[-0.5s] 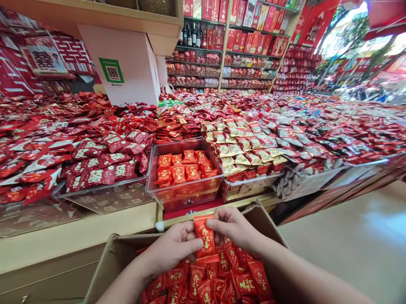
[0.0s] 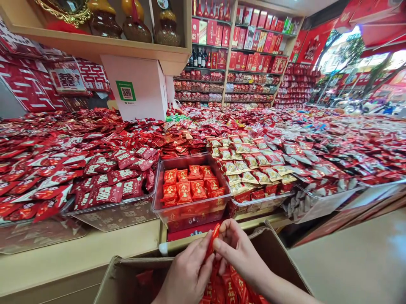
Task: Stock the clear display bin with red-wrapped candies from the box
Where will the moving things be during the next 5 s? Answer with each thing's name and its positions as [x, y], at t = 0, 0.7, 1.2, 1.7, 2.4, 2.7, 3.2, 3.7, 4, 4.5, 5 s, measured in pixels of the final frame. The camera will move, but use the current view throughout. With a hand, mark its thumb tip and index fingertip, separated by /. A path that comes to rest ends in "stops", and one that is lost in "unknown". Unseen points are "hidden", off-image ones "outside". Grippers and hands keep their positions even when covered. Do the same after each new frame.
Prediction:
red-wrapped candy with gold lettering: [213, 241] [215, 245] [199, 183] hidden hidden hidden [172, 201] [168, 194] [167, 195] [171, 193] [171, 193]
left hand: [213, 258]/[219, 234] [220, 258]/[224, 247] [227, 293]/[233, 293] [215, 292]/[223, 287] [215, 296]/[222, 290] [213, 296]/[220, 294] [211, 299]/[217, 297] [211, 300]/[216, 295] [202, 296]/[206, 294] [187, 295]/[187, 291] [191, 303]/[198, 285]
right hand: [214, 243]/[221, 236] [221, 235]/[226, 240] [202, 183]/[203, 180] [177, 199]/[174, 198] [184, 193]/[178, 194] [179, 197]/[173, 197] [176, 206]/[173, 203] [174, 207]/[172, 206] [170, 201]/[176, 200] [218, 276]/[213, 274] outside/[206, 288]

